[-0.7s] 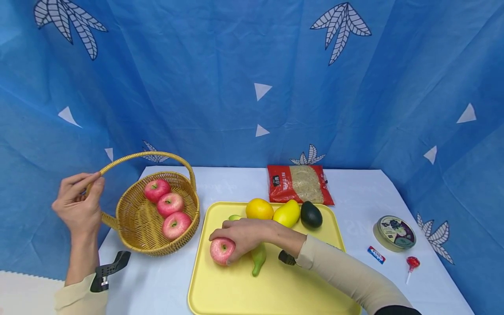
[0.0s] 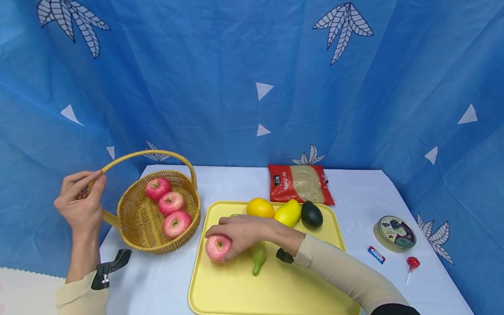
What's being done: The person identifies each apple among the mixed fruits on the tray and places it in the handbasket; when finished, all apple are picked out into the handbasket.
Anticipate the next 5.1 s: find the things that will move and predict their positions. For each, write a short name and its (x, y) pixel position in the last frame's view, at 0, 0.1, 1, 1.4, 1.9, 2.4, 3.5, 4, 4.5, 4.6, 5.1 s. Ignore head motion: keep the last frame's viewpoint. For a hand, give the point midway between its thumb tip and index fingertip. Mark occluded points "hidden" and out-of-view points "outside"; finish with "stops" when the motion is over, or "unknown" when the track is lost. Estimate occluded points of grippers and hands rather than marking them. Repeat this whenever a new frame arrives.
pink-red apple: (219, 248) (218, 248) (191, 244) (179, 239) (164, 231) (155, 226) (144, 232) stops
right hand: (212, 253) (211, 253) (183, 250) (170, 244) (154, 234) (145, 230) (136, 237) (138, 237) (139, 235) (139, 235) (144, 230)

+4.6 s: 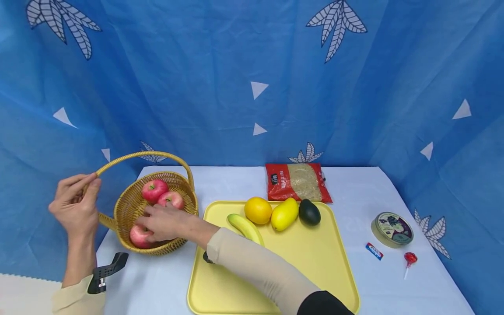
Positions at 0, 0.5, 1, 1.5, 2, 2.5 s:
right hand: (136, 237) (141, 232) (147, 224) (167, 226) (191, 228) unknown

